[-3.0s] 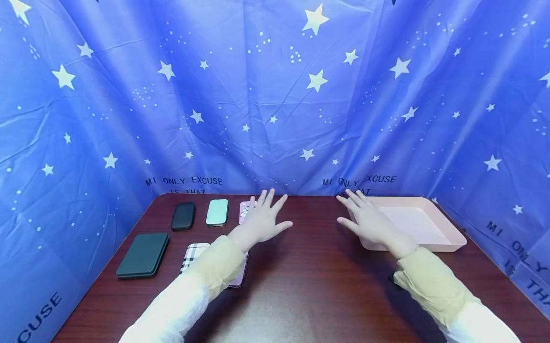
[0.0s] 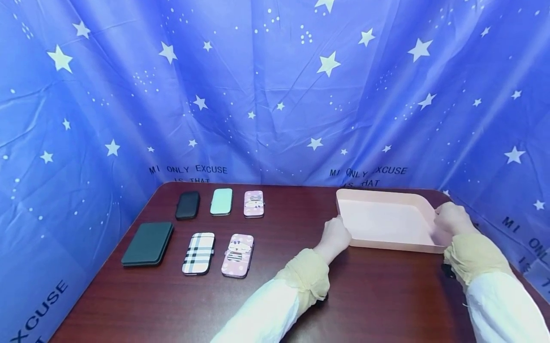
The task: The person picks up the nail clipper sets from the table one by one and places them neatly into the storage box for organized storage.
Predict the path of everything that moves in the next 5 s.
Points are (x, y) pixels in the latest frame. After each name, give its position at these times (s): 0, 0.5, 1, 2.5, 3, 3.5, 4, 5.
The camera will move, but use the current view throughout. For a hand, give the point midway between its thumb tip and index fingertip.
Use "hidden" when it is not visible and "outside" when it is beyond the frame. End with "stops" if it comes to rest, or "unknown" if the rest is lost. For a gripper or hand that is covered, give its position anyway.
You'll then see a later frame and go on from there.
pink plastic tray: (391, 221) (376, 222) (360, 226) (320, 243) (316, 247) stops
left hand: (350, 225) (334, 224) (316, 231) (274, 250) (268, 255) (267, 255) (269, 255) (246, 242)

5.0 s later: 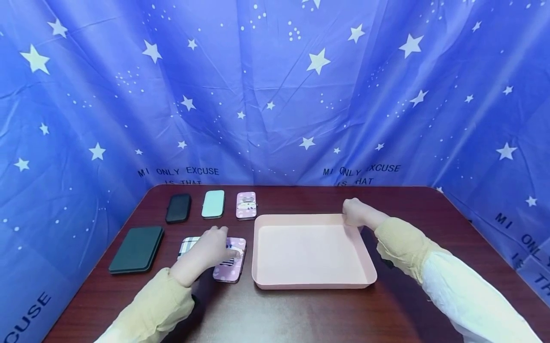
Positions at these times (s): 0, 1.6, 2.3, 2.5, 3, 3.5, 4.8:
pink cartoon nail clipper case: (230, 259) (233, 256) (234, 234) (241, 229) (264, 215) (300, 218) (342, 245)
left hand: (238, 246) (238, 252) (237, 229) (243, 224) (266, 211) (303, 213) (348, 239)

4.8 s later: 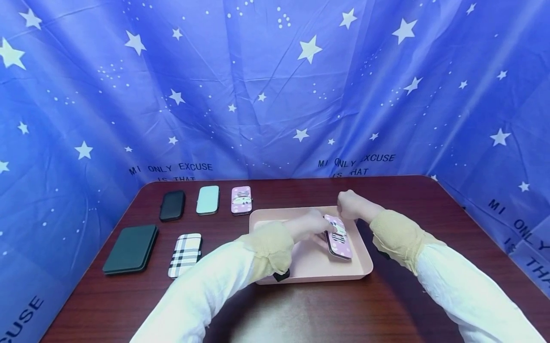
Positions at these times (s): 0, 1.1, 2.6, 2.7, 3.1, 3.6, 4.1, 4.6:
left hand: (343, 231) (348, 236) (338, 233) (337, 231) (336, 222) (321, 202) (307, 201) (287, 220)

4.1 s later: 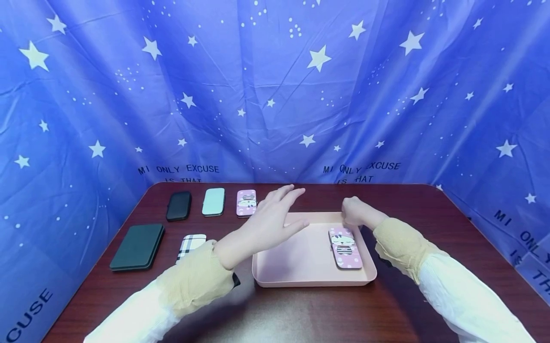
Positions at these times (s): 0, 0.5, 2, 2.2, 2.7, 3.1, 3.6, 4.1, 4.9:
left hand: (314, 205) (293, 223) (214, 224) (210, 226) (201, 235) (199, 244) stops

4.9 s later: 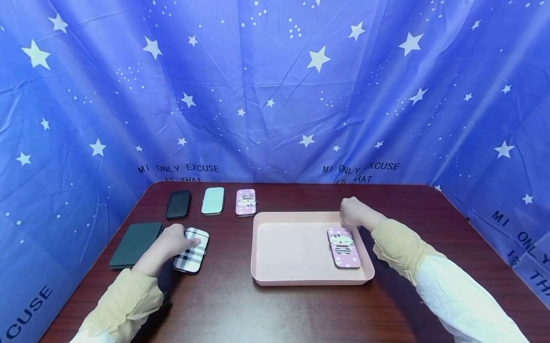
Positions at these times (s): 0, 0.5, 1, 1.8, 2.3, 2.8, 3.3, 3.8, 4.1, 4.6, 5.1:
plaid nail clipper case: (191, 250) (191, 250) (191, 249) (202, 240) (213, 232) (224, 225) (237, 219) (255, 212) (265, 210) (283, 206) (297, 213)
left hand: (198, 243) (196, 241) (197, 240) (206, 228) (220, 223) (230, 214) (243, 208) (260, 201) (270, 197) (288, 196) (302, 204)

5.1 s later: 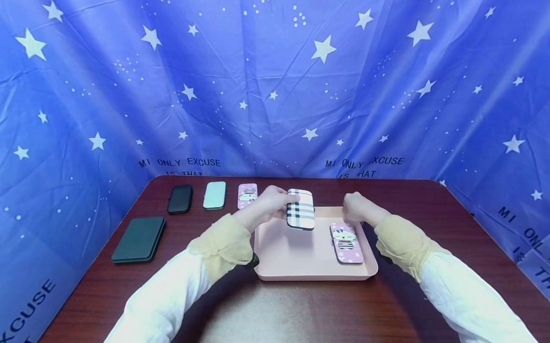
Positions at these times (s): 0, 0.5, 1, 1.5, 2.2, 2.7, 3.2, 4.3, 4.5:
plaid nail clipper case: (300, 209) (309, 226) (313, 235) (318, 237) (317, 239) stops
left hand: (305, 200) (313, 215) (320, 224) (324, 228) (320, 230) (317, 231) (315, 233) (315, 223) (316, 218)

